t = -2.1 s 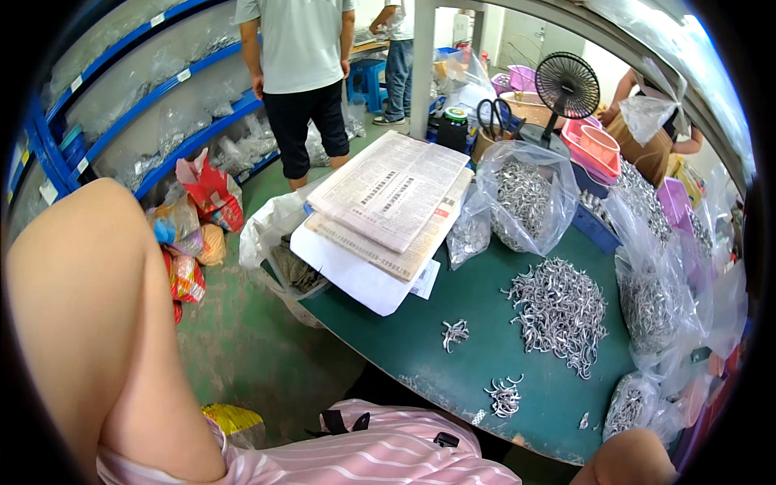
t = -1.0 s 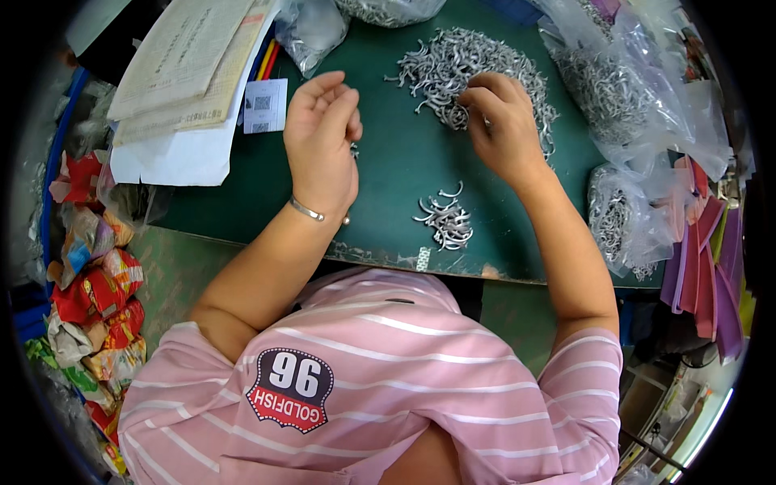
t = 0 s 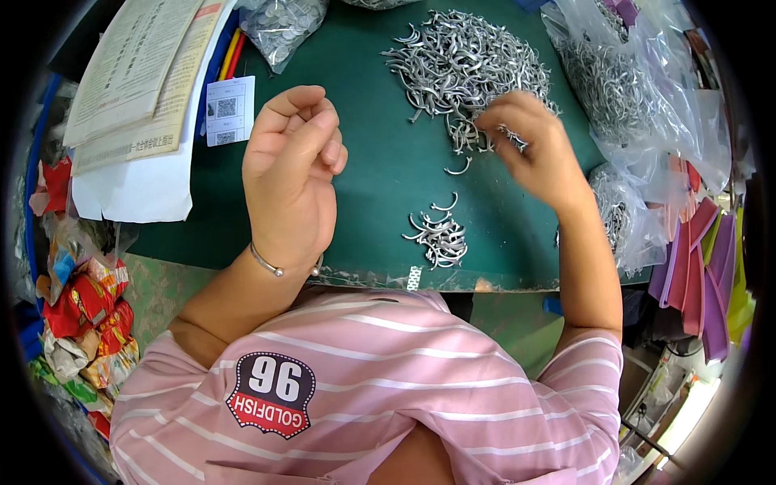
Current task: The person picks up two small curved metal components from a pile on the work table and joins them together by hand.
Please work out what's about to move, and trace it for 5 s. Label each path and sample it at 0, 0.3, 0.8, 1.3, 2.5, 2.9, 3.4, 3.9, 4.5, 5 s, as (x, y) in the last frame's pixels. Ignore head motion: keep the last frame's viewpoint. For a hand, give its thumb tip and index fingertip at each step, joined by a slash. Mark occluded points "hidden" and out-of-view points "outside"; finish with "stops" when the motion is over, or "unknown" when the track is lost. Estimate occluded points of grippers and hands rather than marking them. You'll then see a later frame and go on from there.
small curved silver metal piece: hidden hidden (463, 127) (483, 119) (446, 203) (448, 207) (471, 224) hidden hidden hidden
small curved silver metal piece: (460, 171) (460, 171) (460, 171) (460, 171) (460, 171) (460, 171) (460, 171) (460, 171) (462, 167) (435, 185)
left hand: (319, 117)/(321, 89) (335, 121)/(335, 98) (348, 125)/(344, 106) (363, 137)/(361, 119) (435, 205)/(439, 196) (434, 209)/(437, 198) (411, 204)/(418, 192) (404, 201)/(409, 189) (410, 185)/(415, 173) (416, 193)/(418, 183)
right hand: (490, 139)/(482, 128) (477, 160)/(480, 153) (465, 141)/(470, 127) (479, 135)/(486, 114) (444, 212)/(458, 202) (444, 216)/(460, 206) (478, 229)/(488, 226) (617, 232)/(623, 229) (469, 177)/(476, 169) (462, 172)/(472, 165)

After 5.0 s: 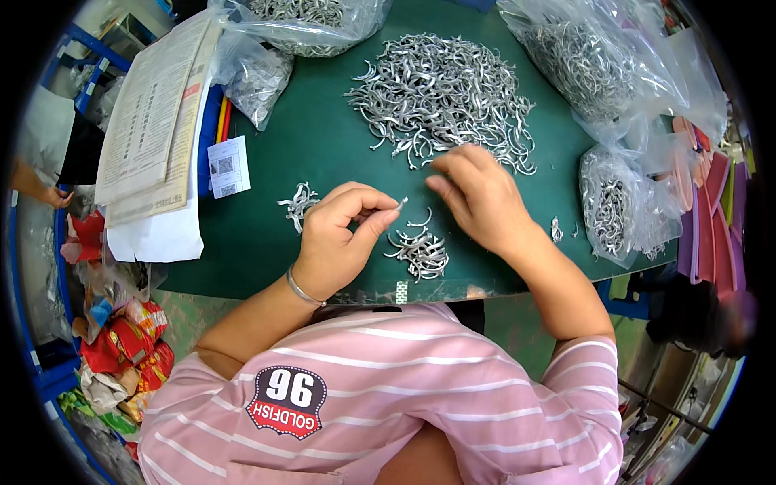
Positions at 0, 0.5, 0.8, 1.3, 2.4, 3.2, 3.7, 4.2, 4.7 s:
small curved silver metal piece: (401, 204) (392, 185) (389, 188) (381, 191) (392, 200) (399, 201) (299, 175) hidden hidden
small curved silver metal piece: (428, 162) (400, 152) (398, 149) (405, 148) (393, 186) (393, 186) (393, 186) (401, 206) (393, 196)
left hand: (391, 214)/(391, 205) (379, 202)/(387, 195) (372, 194)/(377, 186) (363, 191)/(364, 181) (394, 209)/(386, 194) (385, 214)/(382, 205) (285, 192)/(280, 187) (306, 210)/(304, 205) (394, 208)/(386, 184)
right hand: (434, 187)/(441, 178) (407, 165)/(418, 155) (404, 164)/(414, 154) (409, 151)/(416, 144) (402, 216)/(402, 207) (412, 205)/(417, 196) (412, 184)/(407, 177) (412, 186)/(401, 181) (408, 193)/(411, 186)

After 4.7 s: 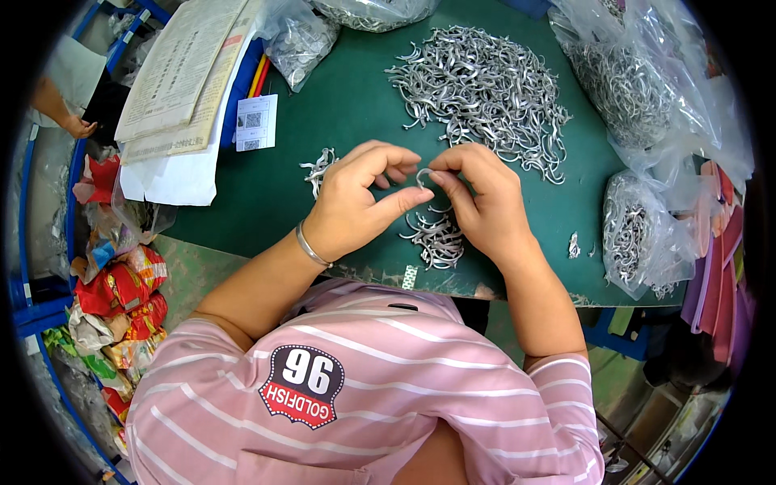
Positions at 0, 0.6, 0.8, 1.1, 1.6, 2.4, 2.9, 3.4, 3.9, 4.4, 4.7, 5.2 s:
small curved silver metal piece: (421, 176) (430, 178) (425, 186) (420, 185) (437, 224) (437, 218) (446, 228) hidden hidden hidden hidden hidden
small curved silver metal piece: hidden hidden hidden hidden hidden hidden hidden (453, 147) (444, 170) (440, 176) stops
left hand: (418, 190)/(414, 164) (412, 196)/(414, 181) (410, 196)/(414, 176) (415, 195)/(412, 153) (426, 232)/(424, 218) (427, 226)/(426, 215) (422, 219)/(432, 197) (413, 204)/(420, 189) (413, 203)/(424, 169) (406, 192)/(417, 161) (399, 182)/(406, 153) (400, 188)/(408, 156)
right hand: (435, 177)/(440, 171) (445, 176)/(444, 156) (440, 182)/(436, 169) (440, 188)/(440, 176) (456, 234)/(456, 227) (451, 224)/(457, 209) (458, 233)/(465, 220) (465, 165)/(471, 159) (465, 169)/(467, 162) (453, 153)/(455, 143) (443, 140)/(445, 128) (485, 154)/(485, 135)

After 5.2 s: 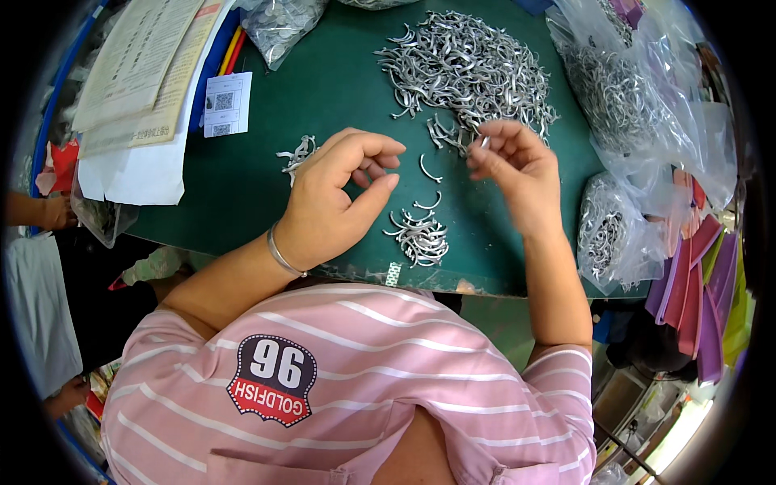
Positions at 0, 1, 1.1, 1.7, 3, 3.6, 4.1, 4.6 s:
small curved silver metal piece: (484, 143) (431, 217) (431, 217) hidden hidden hidden hidden hidden
left hand: (386, 181)/(398, 148) (411, 218)/(415, 208) (412, 221)/(416, 210) (416, 239)/(422, 231) unknown
right hand: (475, 148)/(476, 129) (437, 231)/(446, 216) (437, 232)/(444, 219) (447, 184)/(449, 174) (490, 163)/(487, 163) (493, 160)/(489, 158) (479, 197)/(481, 190) (442, 238)/(470, 207)

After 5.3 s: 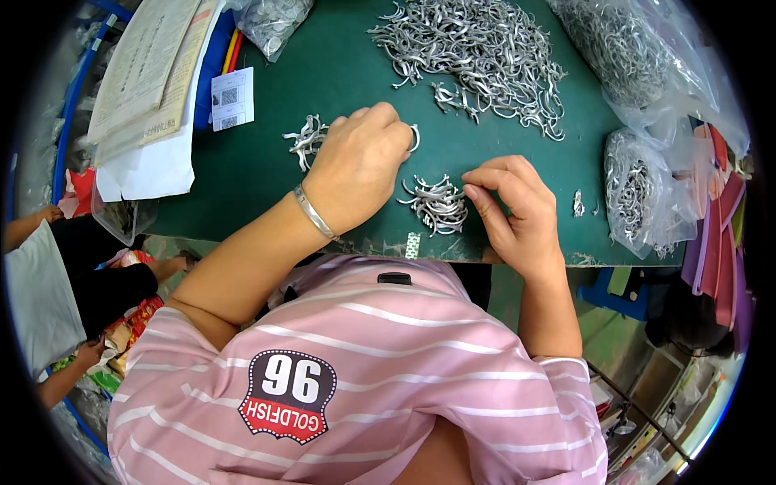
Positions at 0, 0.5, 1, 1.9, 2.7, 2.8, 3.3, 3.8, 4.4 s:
small curved silver metal piece: (417, 137) (467, 172) hidden hidden hidden hidden hidden hidden hidden
small curved silver metal piece: hidden hidden hidden hidden (445, 166) (447, 169) (311, 137) hidden hidden
small curved silver metal piece: hidden hidden hidden hidden hidden hidden (471, 143) (471, 144) (446, 191)
left hand: (398, 147)/(403, 140) (410, 155)/(417, 146) (399, 145)/(405, 131) (394, 122)/(395, 106) (423, 170)/(428, 158) (424, 175)/(433, 161) (305, 138)/(303, 125) (311, 138)/(309, 123) (424, 192)/(433, 183)
right hand: (471, 191)/(472, 179) (492, 176)/(497, 168) (596, 160)/(598, 147) (459, 112)/(462, 108) (450, 174)/(455, 160) (451, 177)/(457, 164) (479, 152)/(479, 144) (480, 158)/(481, 145) (453, 209)/(462, 180)

